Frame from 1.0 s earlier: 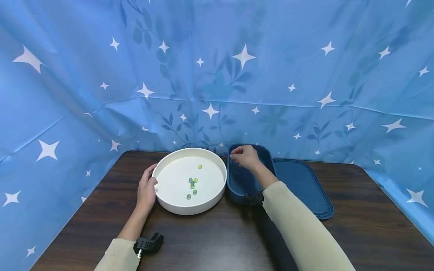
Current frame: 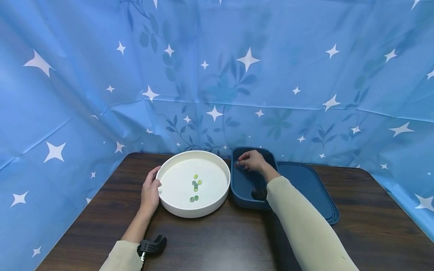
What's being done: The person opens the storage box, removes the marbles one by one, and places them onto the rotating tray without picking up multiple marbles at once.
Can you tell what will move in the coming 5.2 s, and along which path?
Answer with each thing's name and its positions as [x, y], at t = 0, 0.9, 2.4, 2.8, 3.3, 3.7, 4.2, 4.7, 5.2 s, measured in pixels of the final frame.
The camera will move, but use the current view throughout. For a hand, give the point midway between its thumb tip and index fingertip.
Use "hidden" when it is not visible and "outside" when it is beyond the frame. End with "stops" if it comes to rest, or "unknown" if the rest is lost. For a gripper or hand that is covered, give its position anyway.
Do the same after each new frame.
right hand: [241, 163] [241, 163] [202, 179] [202, 179] [203, 171] [221, 154] [244, 155] [245, 160] [244, 163]

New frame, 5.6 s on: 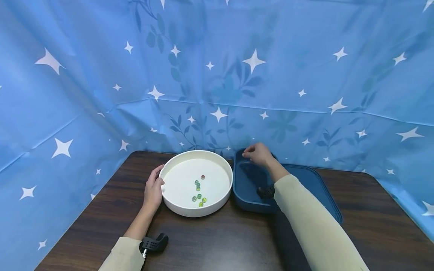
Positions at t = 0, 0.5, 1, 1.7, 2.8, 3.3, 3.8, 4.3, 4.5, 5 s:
reddish-brown glass marble: [243, 155] [228, 156] [207, 175] [204, 186] stops
right hand: [246, 155] [231, 156] [211, 177] [207, 188] [250, 182] [258, 201] [252, 201] [250, 202] [256, 200] [261, 200]

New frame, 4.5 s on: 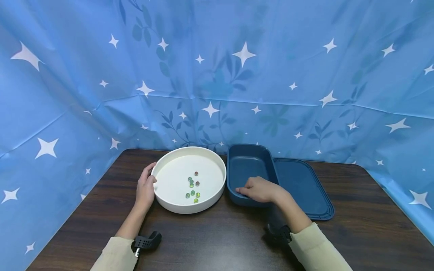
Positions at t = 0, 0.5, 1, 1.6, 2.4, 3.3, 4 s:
clear glass marble: hidden hidden hidden hidden [238, 176] [204, 170] [197, 176]
right hand: [249, 195] [254, 195] [245, 195] [243, 196] [240, 177] [207, 172] [201, 179]

